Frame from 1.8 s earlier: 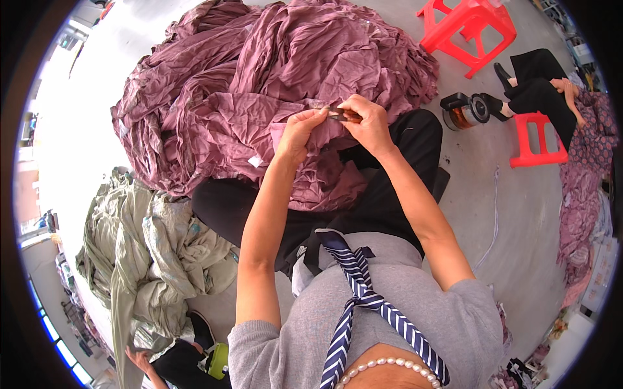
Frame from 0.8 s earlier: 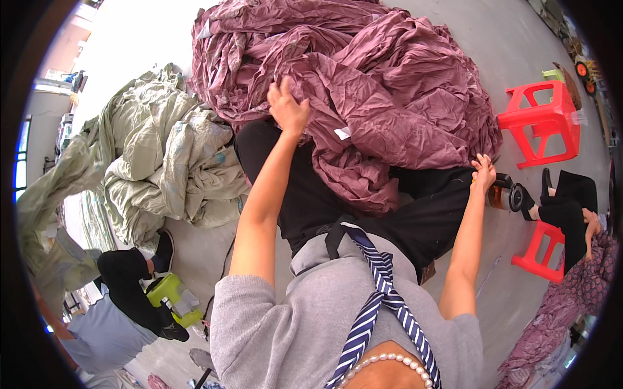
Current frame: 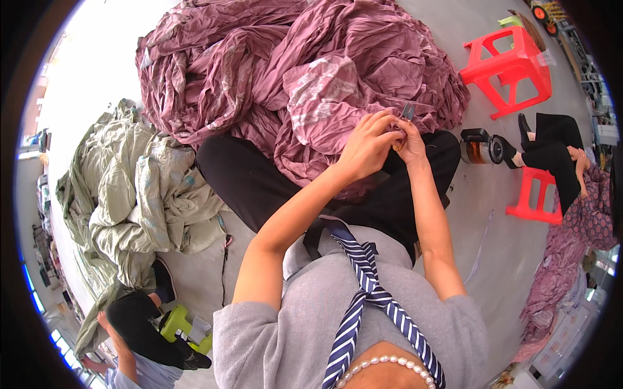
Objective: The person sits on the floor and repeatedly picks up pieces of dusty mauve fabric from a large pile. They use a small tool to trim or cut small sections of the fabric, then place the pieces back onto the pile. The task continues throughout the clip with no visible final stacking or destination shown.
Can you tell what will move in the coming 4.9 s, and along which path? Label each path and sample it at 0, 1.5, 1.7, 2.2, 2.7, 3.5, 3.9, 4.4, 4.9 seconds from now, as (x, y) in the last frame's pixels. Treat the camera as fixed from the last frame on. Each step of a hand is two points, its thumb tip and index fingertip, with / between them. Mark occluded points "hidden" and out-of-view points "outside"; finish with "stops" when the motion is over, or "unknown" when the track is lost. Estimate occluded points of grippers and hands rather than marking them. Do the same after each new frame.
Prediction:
dusty mauve fabric with silver pattern: (336, 107) (318, 145) (304, 161) (295, 165) (310, 173) (351, 172) (380, 135) (404, 135) (429, 131)
small thread snips: (404, 122) hidden hidden (318, 165) hidden hidden (468, 126) (469, 133) (470, 138)
left hand: (389, 143)/(401, 134) (343, 185)/(341, 155) (319, 203)/(325, 191) (299, 204)/(304, 196) (311, 179)/(320, 170) (355, 181)/(350, 154) (315, 115)/(320, 103) (397, 159)/(399, 144) (440, 141)/(442, 137)
right hand: (397, 116)/(396, 115) (401, 125)/(400, 126) (335, 164)/(341, 154) (326, 159)/(319, 143) (318, 192)/(312, 189) (387, 193)/(388, 183) (456, 128)/(447, 120) (448, 136)/(443, 131) (454, 133)/(450, 129)

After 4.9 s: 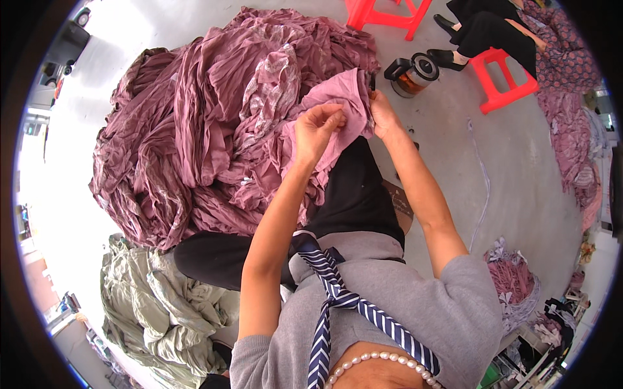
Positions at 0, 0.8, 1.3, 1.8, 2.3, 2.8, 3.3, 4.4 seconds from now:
dusty mauve fabric with silver pattern: (326, 112) (318, 129) (311, 129) (313, 137) stops
small thread snips: (372, 86) (355, 102) (353, 119) (353, 99) (333, 115) (335, 117) (364, 109) (343, 106)
left hand: (339, 115)/(341, 108) (311, 112)/(312, 79) (301, 106)/(291, 103) (305, 115)/(296, 113) (299, 113)/(290, 112) (308, 119)/(295, 118) (295, 126)/(301, 118) (295, 106)/(311, 108)
right hand: (353, 94)/(347, 93) (342, 103)/(338, 97) (332, 114)/(334, 95) (331, 102)/(335, 89) (330, 121)/(340, 111) (325, 121)/(337, 113) (339, 108)/(343, 111) (335, 116)/(352, 103)

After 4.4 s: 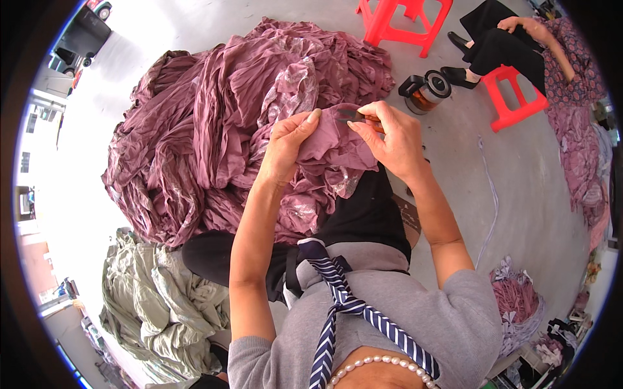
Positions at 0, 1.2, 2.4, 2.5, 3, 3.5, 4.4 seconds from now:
dusty mauve fabric with silver pattern: (331, 146) (320, 112) (280, 126) (277, 139) (271, 157) (281, 183) (281, 191)
small thread snips: (358, 117) (409, 69) (309, 59) (305, 59) (308, 121) (317, 141) (340, 189)
left hand: (313, 114)/(328, 118) (298, 139)/(264, 127) (258, 173)/(255, 167) (272, 195)/(269, 190) (306, 223)/(300, 213) (282, 196)/(276, 197) (220, 196)/(224, 185)
right hand: (350, 126)/(366, 114) (375, 65)/(373, 64) (284, 33)/(284, 6) (302, 68)/(304, 52) (313, 110)/(312, 109) (292, 184)/(286, 160) (335, 204)/(329, 198)

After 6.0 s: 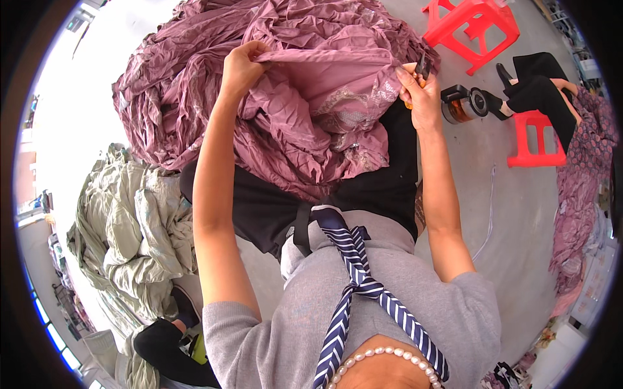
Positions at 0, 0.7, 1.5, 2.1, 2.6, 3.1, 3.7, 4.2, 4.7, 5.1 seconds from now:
dusty mauve fabric with silver pattern: (321, 102) (326, 103) (330, 112) (319, 104) (334, 104) (323, 97) (331, 82) (340, 84) (346, 85) (348, 93)
small thread snips: (421, 70) (432, 79) (447, 41) (347, 31) (346, 38) (345, 45) (417, 30) (415, 45) (401, 46) (380, 54)
left hand: (270, 61)/(270, 54) (277, 95)/(291, 64) (258, 135)/(257, 126) (307, 77)/(306, 72) (351, 155)/(332, 135) (305, 56)/(311, 55) (261, 103)/(265, 91) (301, 49)/(305, 47) (319, 51)/(327, 44) (337, 54)/(329, 47)
right hand: (399, 70)/(397, 73) (413, 74)/(412, 75) (426, 40)/(428, 40) (332, 39)/(330, 33) (397, 16)/(400, 23) (335, 52)/(328, 35) (402, 30)/(406, 40) (403, 49)/(405, 50) (375, 43)/(368, 46) (357, 49)/(360, 39)

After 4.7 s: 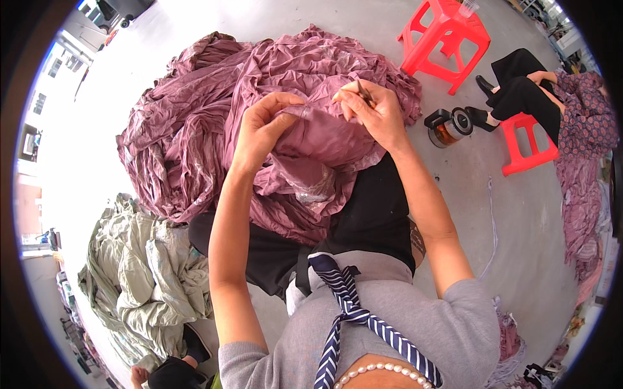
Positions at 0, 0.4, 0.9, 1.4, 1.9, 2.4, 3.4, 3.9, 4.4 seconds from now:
dusty mauve fabric with silver pattern: (321, 141) (322, 150) (330, 136) (331, 150) (329, 151) (329, 153) (328, 147) (331, 146) (324, 139)
small thread snips: (365, 95) (345, 109) (346, 110) (347, 110) (363, 104) (379, 102) (361, 117) (431, 65) hidden
left hand: (294, 113)/(300, 105) (309, 115)/(301, 110) (308, 114)/(298, 105) (312, 115)/(301, 106) (312, 117)/(302, 108) (312, 120)/(300, 113) (312, 117)/(308, 109) (269, 177)/(274, 179) (281, 161)/(289, 157)
right hand: (341, 98)/(336, 101) (324, 109)/(326, 98) (361, 104)/(366, 97) (346, 112)/(352, 105) (356, 109)/(364, 98) (362, 99)/(366, 95) (348, 118)/(351, 108) (418, 67)/(417, 74) (364, 164)/(364, 139)

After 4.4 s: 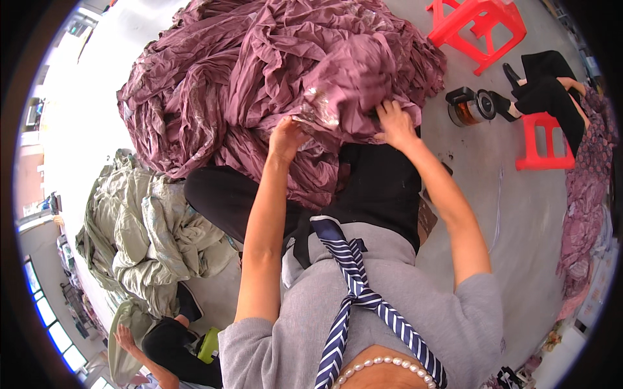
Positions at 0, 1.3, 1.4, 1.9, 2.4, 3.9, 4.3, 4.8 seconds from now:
dusty mauve fabric with silver pattern: (341, 97) (275, 174) (275, 172) (269, 180) (285, 165) (303, 176) (308, 165) (331, 148)
left hand: (290, 116)/(300, 113) (300, 197)/(279, 202) (301, 201)/(284, 208) (256, 191)/(246, 194) (290, 169)/(290, 168) (287, 184)/(303, 175) (331, 183)/(320, 167) (333, 178)/(335, 170)
right hand: (380, 130)/(383, 104) (442, 85)/(441, 81) (369, 121)/(368, 118) (312, 197)/(313, 190) (330, 162)/(337, 165) (334, 194)/(329, 171) (361, 179)/(346, 176) (415, 134)/(404, 126)

